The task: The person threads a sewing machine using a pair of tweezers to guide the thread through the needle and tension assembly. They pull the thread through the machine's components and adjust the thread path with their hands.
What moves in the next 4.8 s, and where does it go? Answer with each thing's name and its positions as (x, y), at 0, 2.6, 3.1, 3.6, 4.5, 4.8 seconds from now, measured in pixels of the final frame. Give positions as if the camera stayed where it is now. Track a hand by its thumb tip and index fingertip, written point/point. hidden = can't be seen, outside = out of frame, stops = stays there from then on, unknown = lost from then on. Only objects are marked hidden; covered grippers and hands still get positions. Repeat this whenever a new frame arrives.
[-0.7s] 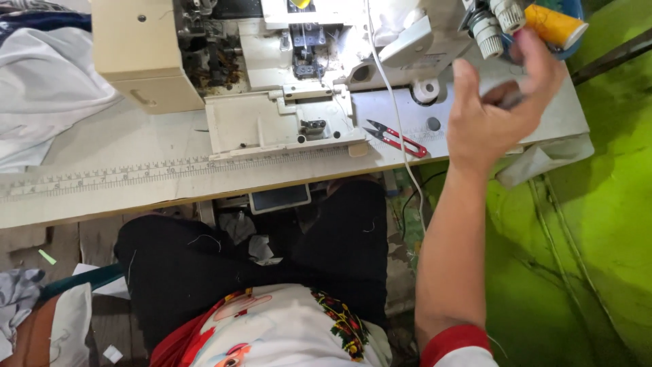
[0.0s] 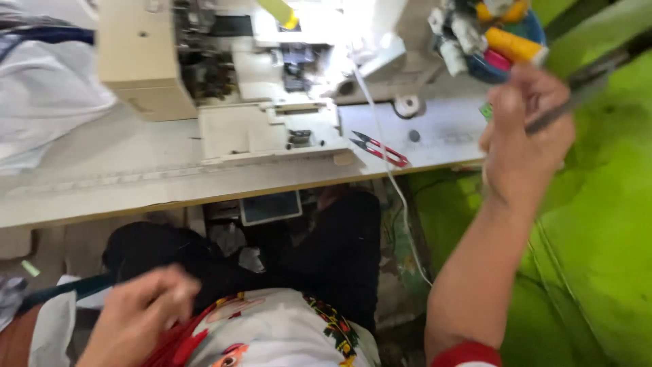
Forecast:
metal tweezers: (562, 107) hidden hidden hidden (280, 25) (261, 78)
small yellow work lamp: (278, 12) (278, 12) (278, 12) outside (252, 15) (252, 15)
white sewing thread: hidden (221, 49) (219, 54) (217, 55) (205, 52) (209, 50)
left hand: (186, 288)/(193, 300) (231, 58)/(238, 67) (228, 69)/(236, 78) (225, 67)/(234, 79) (214, 72)/(234, 85) (217, 72)/(235, 88)
right hand: (507, 94)/(509, 77) (535, 165)/(502, 147) (261, 21)/outside (268, 16)/(294, 11) (281, 27)/(291, 54) (278, 89)/(275, 104)

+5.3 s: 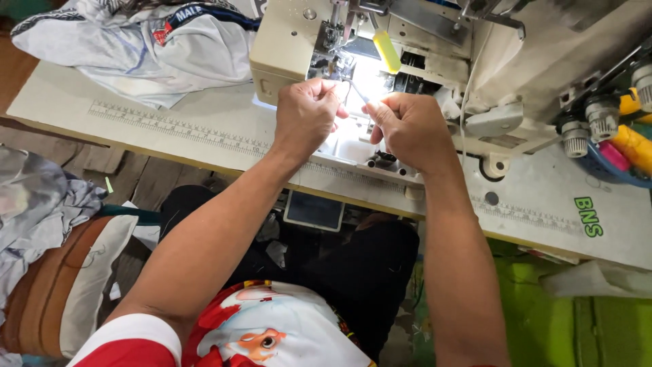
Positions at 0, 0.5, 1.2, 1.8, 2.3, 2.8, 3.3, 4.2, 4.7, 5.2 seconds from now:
left hand: (339, 91)/(348, 97) (343, 94)/(349, 87) (332, 112)/(338, 106) (336, 111)/(340, 107) (337, 112)/(341, 106) (337, 112)/(341, 106) (336, 112)/(341, 107) (335, 113)/(338, 109) (335, 113)/(339, 110) (327, 101)/(330, 96)
right hand: (369, 103)/(368, 138) (367, 95)/(366, 130) (365, 87)/(377, 117) (364, 87)/(370, 106) (363, 88)/(370, 102) (364, 88)/(370, 98) (366, 84)/(373, 118) (362, 86)/(367, 124) (364, 81)/(369, 118) (370, 92)/(380, 126)

